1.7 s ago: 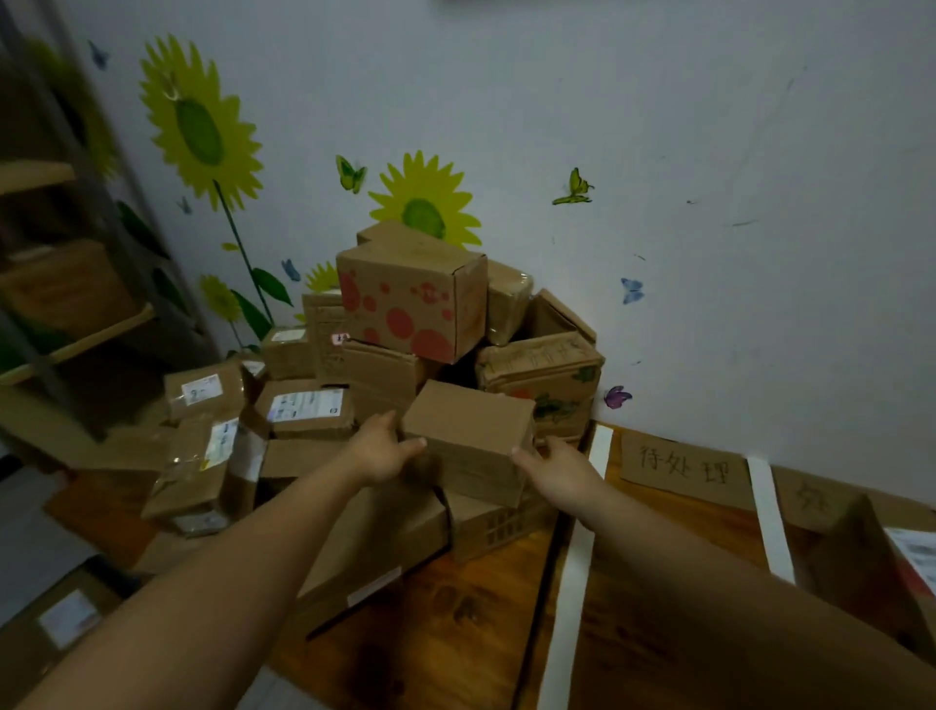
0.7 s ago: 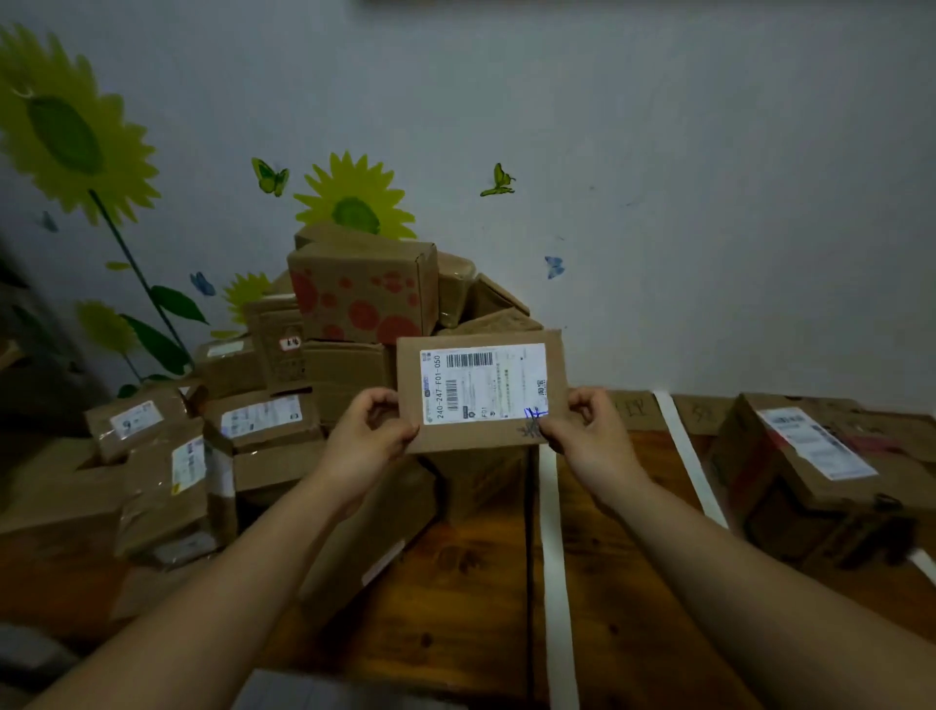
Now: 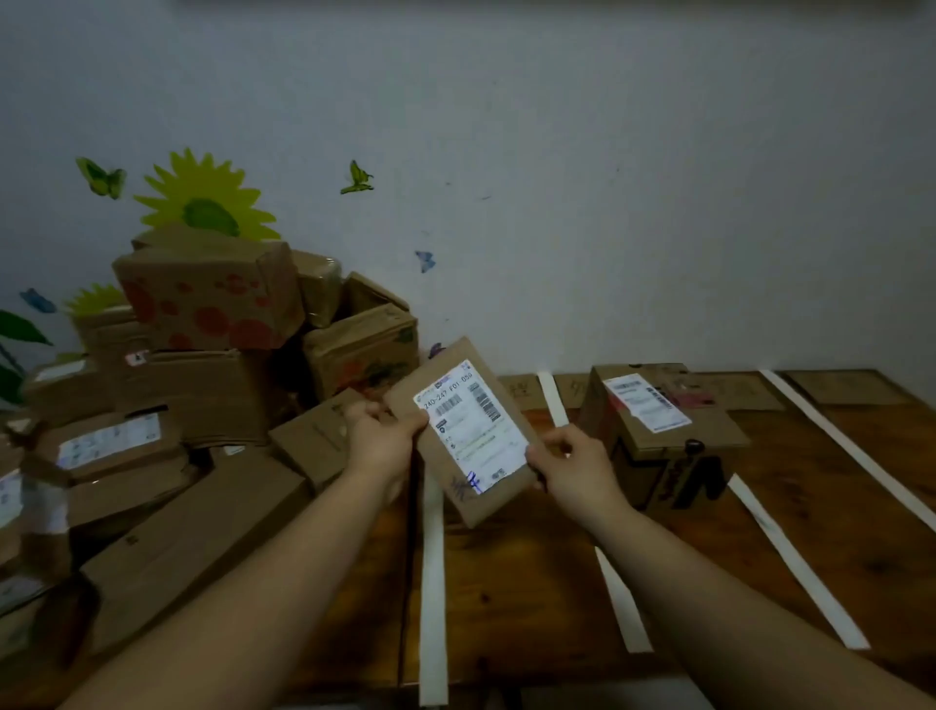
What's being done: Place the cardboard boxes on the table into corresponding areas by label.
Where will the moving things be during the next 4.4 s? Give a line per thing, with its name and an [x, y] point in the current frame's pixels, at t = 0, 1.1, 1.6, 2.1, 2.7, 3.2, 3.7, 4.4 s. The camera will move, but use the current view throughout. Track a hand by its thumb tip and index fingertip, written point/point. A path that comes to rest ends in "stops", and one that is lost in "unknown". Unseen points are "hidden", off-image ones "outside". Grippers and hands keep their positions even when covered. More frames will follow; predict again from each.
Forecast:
long cardboard box with label and small purple sticker: [197, 542] [197, 542] [197, 542] [215, 538] [185, 523] [244, 467] [228, 442] [493, 470]
left hand: [423, 415]/[386, 402] [465, 465]/[452, 418] [318, 473]/[287, 446] [181, 523]/[148, 514] [83, 484]/[155, 507] [181, 480]/[182, 445] [214, 475]/[211, 418] [473, 515]/[455, 460]
right hand: [526, 442]/[533, 445] [488, 464]/[493, 434] [390, 472]/[399, 438] [228, 569]/[273, 526] [291, 442]/[270, 473] [305, 455]/[325, 448] [295, 444]/[310, 391] [528, 498]/[564, 452]

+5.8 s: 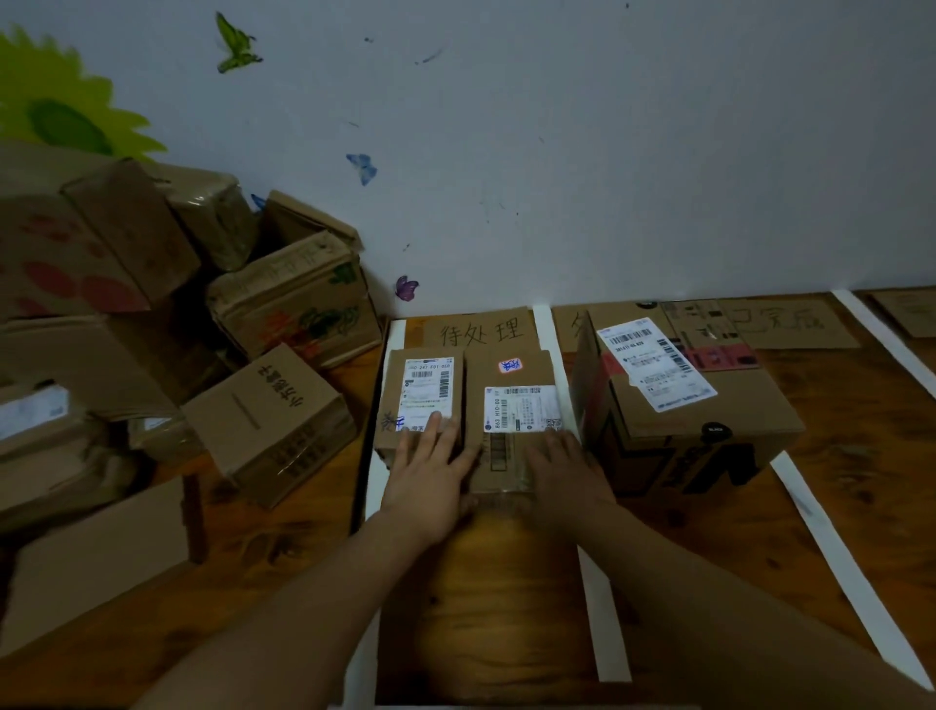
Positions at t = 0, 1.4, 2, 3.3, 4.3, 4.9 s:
cardboard box with printed characters and red-edged sticker: [271, 422] [228, 455] [330, 532] outside [837, 371] [843, 371]
left hand: [479, 488]/[480, 427] [140, 516]/[146, 465] [177, 534]/[148, 471] outside [900, 392]/[852, 338] [607, 451]/[507, 394]
right hand: [506, 496]/[522, 437] [268, 465]/[294, 421] [395, 586]/[402, 585] outside [917, 402]/[918, 340] [715, 403]/[680, 318]

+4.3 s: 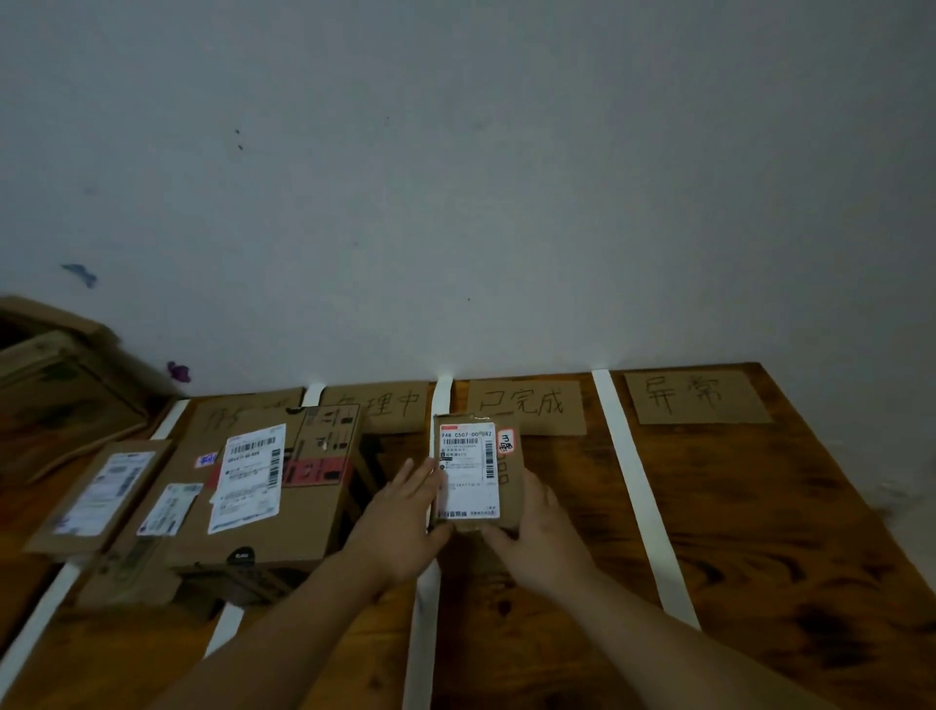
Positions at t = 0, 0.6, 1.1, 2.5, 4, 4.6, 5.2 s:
flat cardboard box with label and handwriting: outside outside outside outside outside outside [559, 463]
left hand: [458, 513]/[443, 452] outside outside outside outside outside [499, 542]/[507, 439]
right hand: [477, 522]/[512, 453] [38, 569]/[107, 467] outside outside outside outside [595, 570]/[643, 508]

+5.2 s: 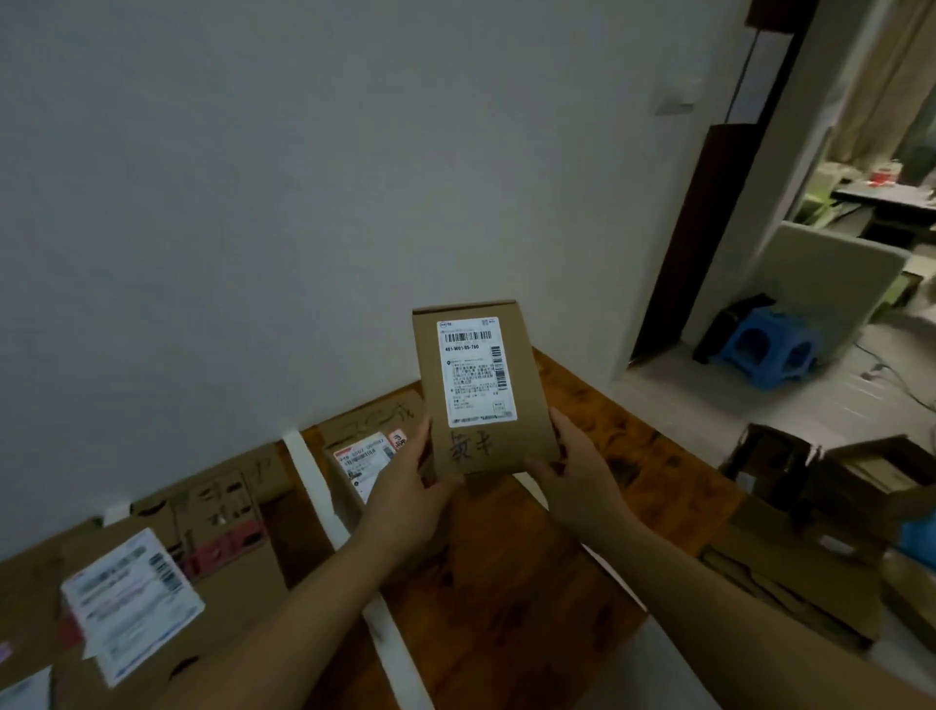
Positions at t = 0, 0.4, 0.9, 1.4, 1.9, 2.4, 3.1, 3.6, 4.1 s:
flat cardboard box with label and handwriting: [484, 388] [483, 400] [502, 488] [481, 475] stops
left hand: [460, 471]/[437, 396] [497, 463]/[469, 420] [512, 543]/[491, 508] [509, 533]/[463, 499] outside unknown
right hand: [524, 453]/[533, 401] [527, 434]/[517, 399] [547, 518]/[525, 486] [523, 512]/[498, 473] [337, 607]/[315, 535] unknown

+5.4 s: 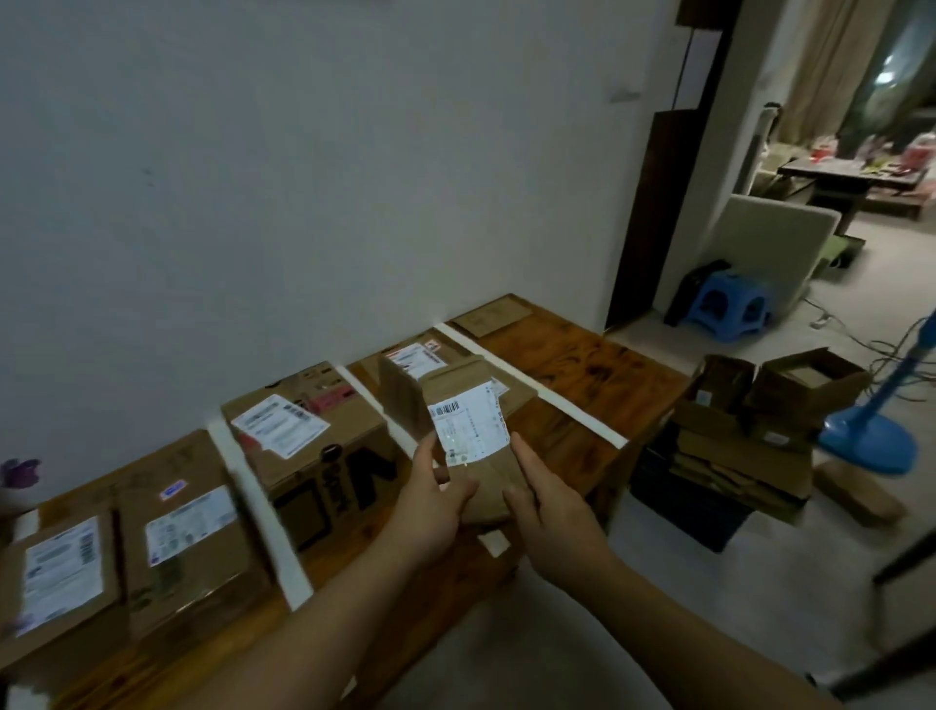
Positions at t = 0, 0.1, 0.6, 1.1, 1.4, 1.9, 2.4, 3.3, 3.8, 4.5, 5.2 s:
cardboard box with printed characters and red-edged sticker: [414, 375] [414, 375] [414, 375] [414, 375] [414, 375] [414, 375] [414, 375] [430, 379] stops
narrow taped cardboard box with white and yellow label: [474, 439] [515, 427] [547, 342] [522, 359] [531, 428] [519, 376] [525, 363] [485, 361] [485, 371] stops
left hand: [471, 470]/[439, 422] [515, 451]/[480, 405] [552, 351]/[531, 321] [533, 362]/[511, 337] [550, 431]/[527, 406] [535, 390]/[523, 379] [551, 391]/[527, 370] [438, 398]/[432, 379] [462, 391]/[428, 358] outside unknown
right hand: [500, 478]/[512, 419] [529, 481]/[547, 407] [565, 378]/[577, 319] [548, 388]/[533, 335] [573, 452]/[541, 397] [553, 400]/[540, 354] [556, 382]/[541, 352] [507, 376]/[494, 352] [501, 370]/[488, 347] [121, 530]/[104, 488] outside

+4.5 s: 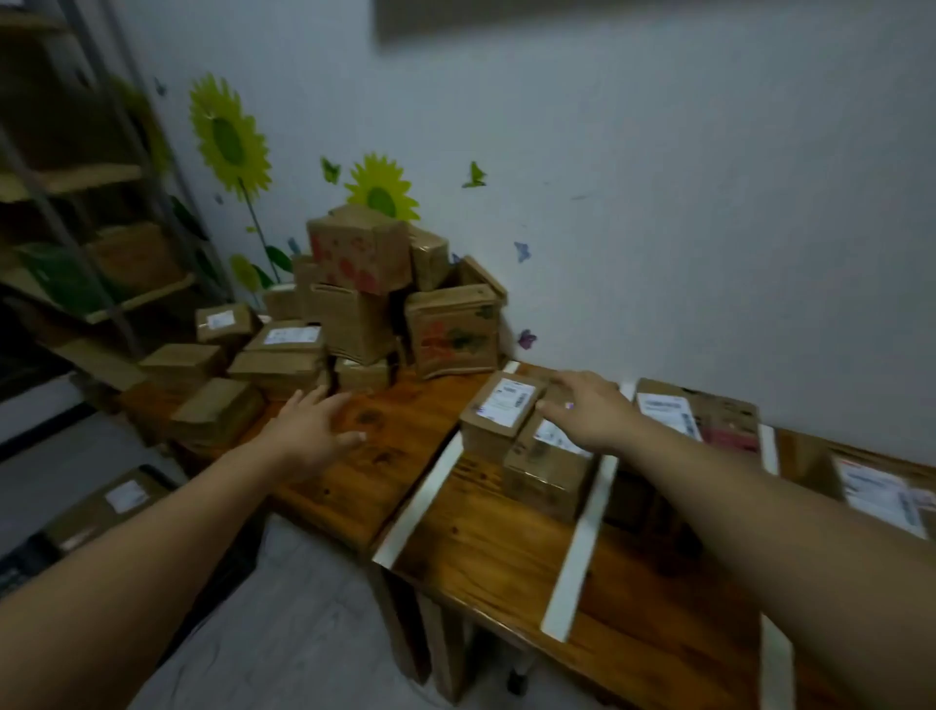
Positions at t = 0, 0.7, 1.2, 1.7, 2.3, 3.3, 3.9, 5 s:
cardboard box with red dots: [360, 252] [334, 231] [331, 237] [309, 213] [344, 247] [473, 385] [621, 619] [620, 568]
left hand: [369, 428]/[349, 387] [296, 254]/[282, 239] [325, 209]/[329, 230] [293, 202]/[307, 219] [317, 268]/[319, 238] [458, 374]/[439, 303] [585, 652]/[581, 561] [407, 404]/[399, 363]
right hand: [537, 400]/[547, 373] [357, 242]/[389, 232] [376, 216]/[409, 234] [376, 209]/[386, 231] [399, 276]/[425, 261] [547, 448]/[585, 424] [659, 679]/[687, 653] [519, 436]/[550, 417]

